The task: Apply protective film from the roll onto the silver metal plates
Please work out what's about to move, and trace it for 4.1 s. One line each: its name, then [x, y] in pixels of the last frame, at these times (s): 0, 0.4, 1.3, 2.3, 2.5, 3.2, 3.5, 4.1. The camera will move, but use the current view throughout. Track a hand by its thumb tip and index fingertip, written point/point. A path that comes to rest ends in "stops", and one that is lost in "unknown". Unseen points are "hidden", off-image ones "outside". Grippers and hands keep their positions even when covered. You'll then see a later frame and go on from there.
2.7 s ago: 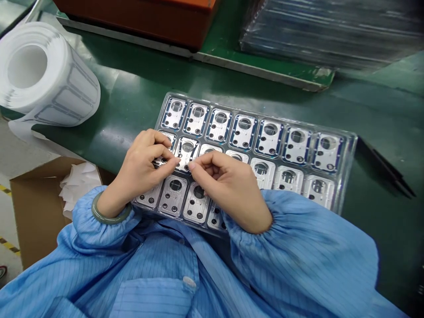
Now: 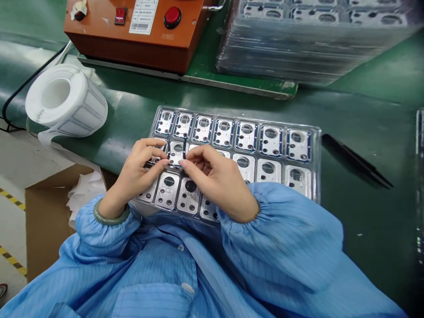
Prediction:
silver metal plate: [176, 153] [183, 141] [183, 148] [174, 159] [172, 161] [165, 169] stops
blue U-shaped protective film: [176, 151] [184, 143] [183, 150] [174, 159] [172, 162] [165, 170] stops
left hand: [166, 161]/[166, 160] [164, 163]/[172, 150] [171, 157]/[174, 161] [162, 159]/[167, 168] [159, 161]/[164, 171] [150, 160]/[162, 164] [147, 160]/[160, 173] [148, 158]/[161, 169]
right hand: [185, 162]/[185, 162] [190, 159]/[195, 159] [189, 166]/[193, 167] [183, 174]/[185, 176] [181, 177]/[182, 179] [179, 180]/[179, 185] [176, 184]/[176, 188] [177, 185]/[176, 186]

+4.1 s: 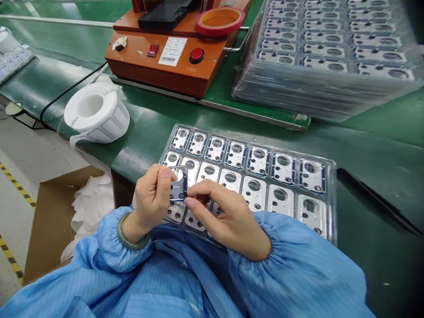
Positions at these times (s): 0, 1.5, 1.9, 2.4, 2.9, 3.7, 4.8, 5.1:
silver metal plate: [177, 185] [187, 199] [192, 204] [196, 209] [196, 208] [194, 207] [181, 192] [175, 185]
blue U-shaped protective film: [178, 185] [188, 200] [193, 206] [197, 210] [197, 209] [194, 208] [181, 193] [176, 186]
left hand: [165, 171]/[174, 182] [181, 181]/[185, 197] [186, 186]/[189, 202] [193, 189]/[196, 204] [193, 190]/[194, 204] [195, 190]/[191, 203] [171, 176]/[178, 190] [161, 169]/[172, 183]
right hand: [189, 199]/[188, 200] [196, 187]/[199, 199] [199, 184]/[202, 198] [196, 185]/[201, 198] [203, 189]/[202, 195] [202, 190]/[199, 193] [192, 195]/[190, 194] [187, 202]/[188, 204]

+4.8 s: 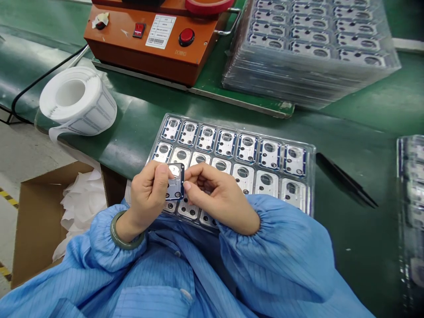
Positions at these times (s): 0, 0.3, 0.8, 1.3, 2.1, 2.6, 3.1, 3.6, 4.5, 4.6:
silver metal plate: [174, 182] [168, 175] [169, 176] [181, 164] [175, 157] stops
white roll of protective film: [78, 102] [78, 102] [78, 102] [78, 102] [78, 102] [80, 104] [73, 104] [74, 110] [80, 98] [80, 101]
blue U-shaped protective film: [174, 183] [168, 176] [169, 176] [181, 164] [180, 158] stops
left hand: [163, 166]/[171, 181] [152, 160]/[164, 174] [156, 160]/[165, 175] [177, 153]/[178, 155] [90, 144]/[70, 134] [64, 143]/[67, 140] [81, 160]/[84, 157] [66, 178]/[69, 174] [45, 195]/[44, 190] [41, 200]/[40, 196]
right hand: [185, 184]/[183, 183] [180, 192]/[181, 193] [180, 196]/[180, 195] [194, 166]/[191, 163] [178, 179]/[176, 176] [179, 179]/[177, 175] [123, 138]/[123, 136] [67, 103]/[90, 112] [79, 108]/[89, 102] [80, 113]/[89, 103]

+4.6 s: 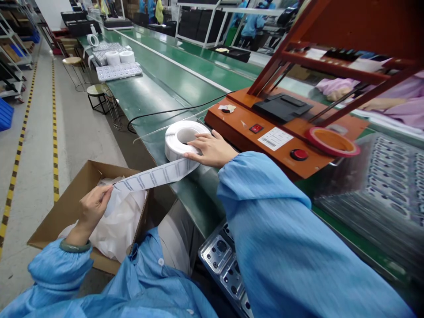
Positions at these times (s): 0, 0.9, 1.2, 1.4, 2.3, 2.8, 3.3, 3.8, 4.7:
white roll of protective film: [187, 144] [199, 132] [202, 132] [200, 132] [199, 131] [198, 132] [199, 131] stops
blue U-shaped protective film: hidden hidden hidden hidden hidden hidden [122, 191] [121, 197] [157, 205]
left hand: [111, 192]/[113, 188] [94, 198]/[95, 195] [95, 197]/[95, 194] [95, 195]/[95, 192] [122, 203]/[124, 200] [123, 199]/[131, 199] [125, 196]/[121, 194] [128, 207]/[125, 204] [146, 206]/[153, 201]
right hand: [185, 154]/[188, 146] [187, 140]/[195, 137] [157, 162]/[156, 140] [139, 189]/[134, 163] [143, 201]/[134, 187] [136, 205]/[133, 199] [140, 201]/[135, 196] [137, 202]/[132, 200] [191, 210]/[184, 203]

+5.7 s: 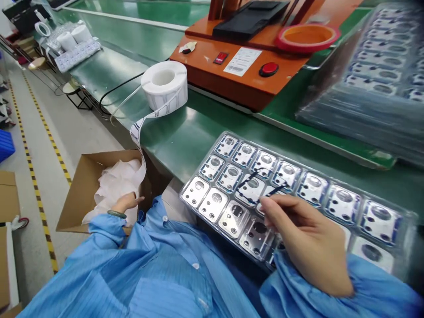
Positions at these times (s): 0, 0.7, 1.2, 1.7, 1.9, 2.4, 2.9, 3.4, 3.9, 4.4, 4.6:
blue U-shaped protective film: [261, 188] [263, 188] [267, 190] [278, 188] [277, 188] [277, 195] [257, 194] [254, 193] stops
left hand: [140, 191]/[136, 189] [152, 167]/[148, 166] unknown
right hand: [259, 199]/[262, 203] [263, 201]/[265, 205] [265, 204]/[265, 207] [274, 202]/[273, 206] [276, 199]/[274, 204] [279, 207]/[277, 216] [266, 202]/[262, 208] [262, 200]/[257, 208] stops

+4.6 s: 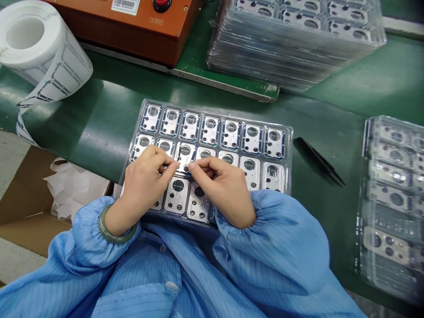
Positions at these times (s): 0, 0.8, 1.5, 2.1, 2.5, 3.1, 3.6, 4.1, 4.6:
silver metal plate: [185, 158] [185, 158] [185, 158] [185, 158] [183, 158] [205, 148] [195, 155] [191, 165] [186, 169]
blue U-shaped protective film: [185, 159] [185, 159] [184, 160] [182, 158] [183, 158] [206, 151] [196, 158] [192, 166] [186, 170]
left hand: [174, 162]/[173, 167] [174, 164]/[173, 166] [174, 165]/[173, 166] [173, 165]/[170, 166] [172, 165]/[172, 165] [173, 172]/[169, 138] [182, 162]/[186, 157] [180, 164]/[182, 168] [172, 166]/[177, 172]
right hand: [190, 164]/[190, 172] [190, 165]/[189, 172] [190, 169]/[190, 175] [184, 169]/[191, 173] [187, 169]/[191, 170] [207, 168]/[209, 171] [202, 172]/[205, 175] [197, 177]/[202, 182] [192, 184]/[197, 189]

